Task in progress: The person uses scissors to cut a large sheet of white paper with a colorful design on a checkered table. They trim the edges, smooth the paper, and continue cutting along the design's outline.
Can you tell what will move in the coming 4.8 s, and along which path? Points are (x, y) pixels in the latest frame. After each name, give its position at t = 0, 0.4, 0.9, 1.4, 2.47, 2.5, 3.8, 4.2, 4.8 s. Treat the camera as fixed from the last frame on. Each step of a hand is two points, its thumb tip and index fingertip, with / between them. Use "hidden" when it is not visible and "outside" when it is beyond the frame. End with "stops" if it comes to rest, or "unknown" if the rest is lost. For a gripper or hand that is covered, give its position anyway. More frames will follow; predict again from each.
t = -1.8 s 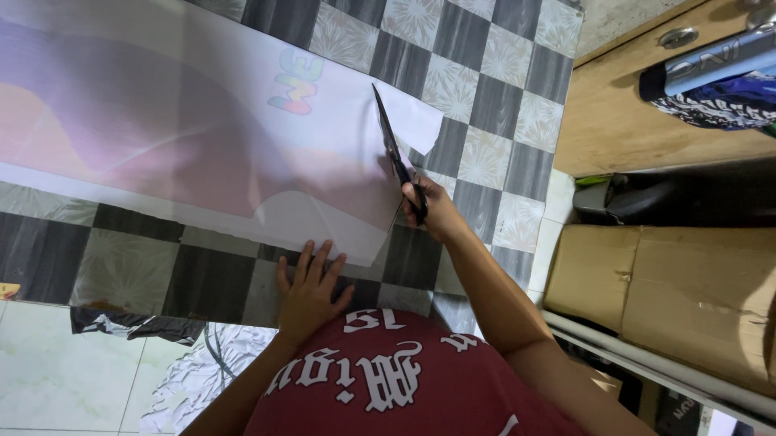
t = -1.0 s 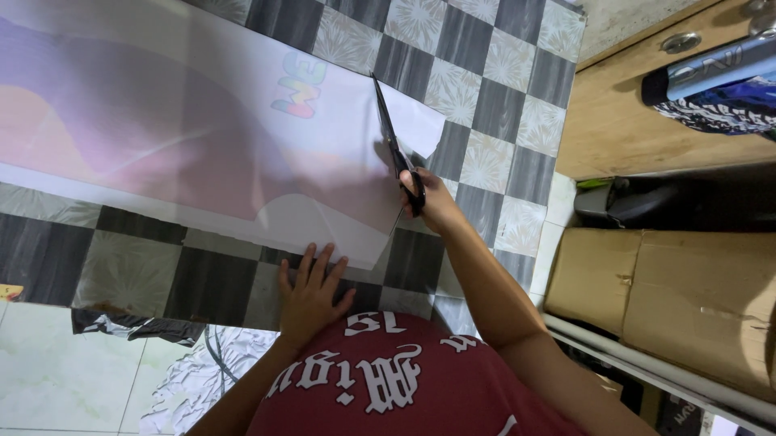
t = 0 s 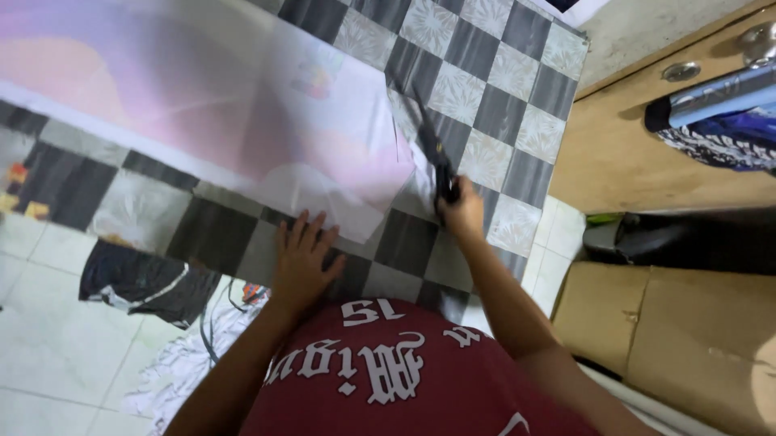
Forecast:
large black scissors: (434, 151) (396, 253) (447, 271) (458, 268) (444, 254) (444, 254) (434, 248) (438, 252) (416, 237)
small white corner offcut: (422, 173) (392, 301) hidden hidden hidden hidden hidden hidden hidden
left hand: (344, 257)/(337, 228) (383, 308)/(381, 283) (299, 384)/(275, 366) (378, 238)/(372, 237) stops
right hand: (439, 200)/(450, 186) (398, 295)/(400, 271) (466, 303)/(464, 288) (480, 293)/(478, 289) (463, 272)/(462, 274) (462, 272)/(462, 274) (454, 266)/(455, 266) (454, 274)/(458, 271) (432, 259)/(439, 262)

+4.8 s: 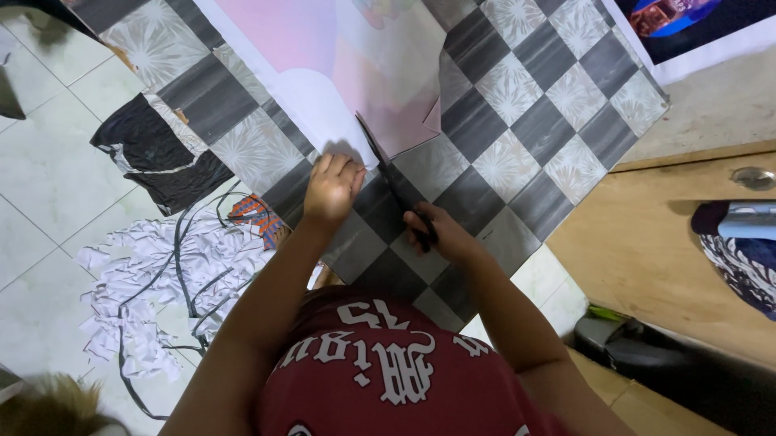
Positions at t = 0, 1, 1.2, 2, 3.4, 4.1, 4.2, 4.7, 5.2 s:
large black scissors: (396, 185) (388, 166) (385, 164) (377, 145) (372, 122) (368, 106) (369, 106) (378, 100) (384, 87)
right hand: (401, 213)/(408, 224) (391, 188)/(398, 202) (391, 185)/(397, 199) (381, 165)/(390, 179) (382, 141)/(393, 158) (385, 128)/(394, 142) (388, 129)/(395, 140) (399, 124)/(406, 125) (412, 112)/(413, 108)

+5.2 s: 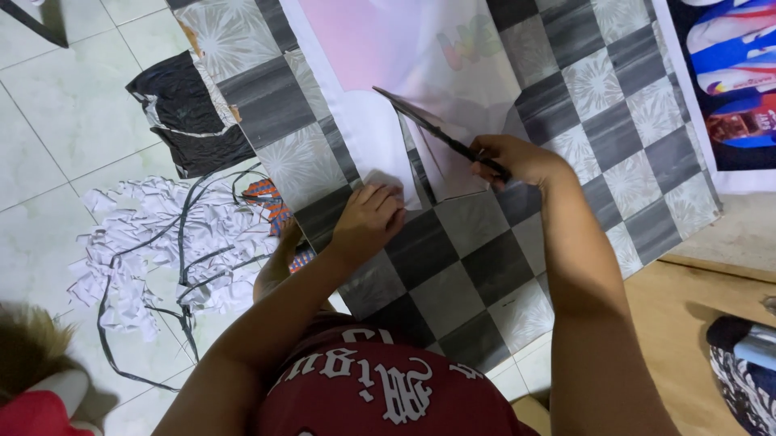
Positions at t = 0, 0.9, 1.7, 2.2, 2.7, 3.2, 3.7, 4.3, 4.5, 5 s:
large black scissors: (449, 139) (447, 114) (441, 97) (440, 91) (428, 83) (427, 72) (421, 73) (418, 65) (417, 63) (401, 62)
left hand: (407, 206)/(400, 206) (406, 206)/(401, 201) (404, 200)/(399, 199) (400, 201)/(398, 196) (399, 198)/(397, 196) (399, 201)/(397, 197) (398, 201)/(397, 196) (394, 192)/(391, 190) stops
right hand: (471, 173)/(471, 167) (487, 147)/(478, 142) (486, 123)/(477, 117) (487, 117)/(479, 108) (475, 111)/(474, 98) (476, 99)/(471, 86) (476, 93)/(461, 85) (468, 83)/(458, 74) (468, 87)/(460, 73) (451, 86)/(446, 74)

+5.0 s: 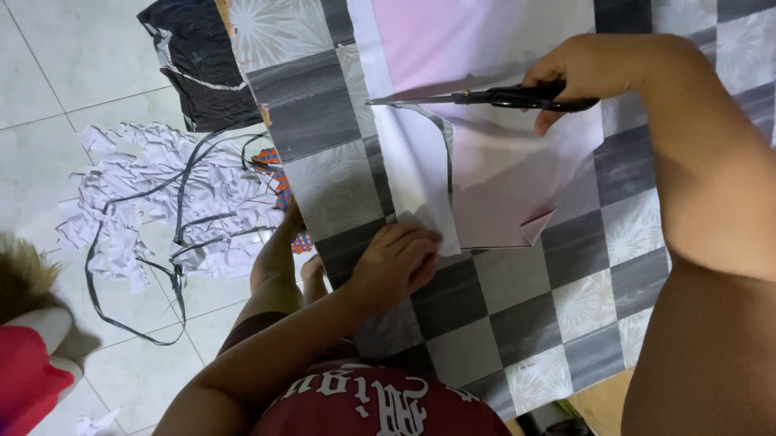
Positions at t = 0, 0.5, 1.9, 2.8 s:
large black scissors: (485, 97) (473, 108) (443, 268) (409, 239)
large white sheet with pink design: (475, 67) (475, 67) (475, 67) outside
left hand: (437, 253)/(434, 253) (430, 255)/(427, 254) (196, 273)/(181, 250) outside
right hand: (536, 135)/(531, 116) (521, 154)/(517, 126) (462, 326)/(467, 291) (464, 179)/(465, 167)

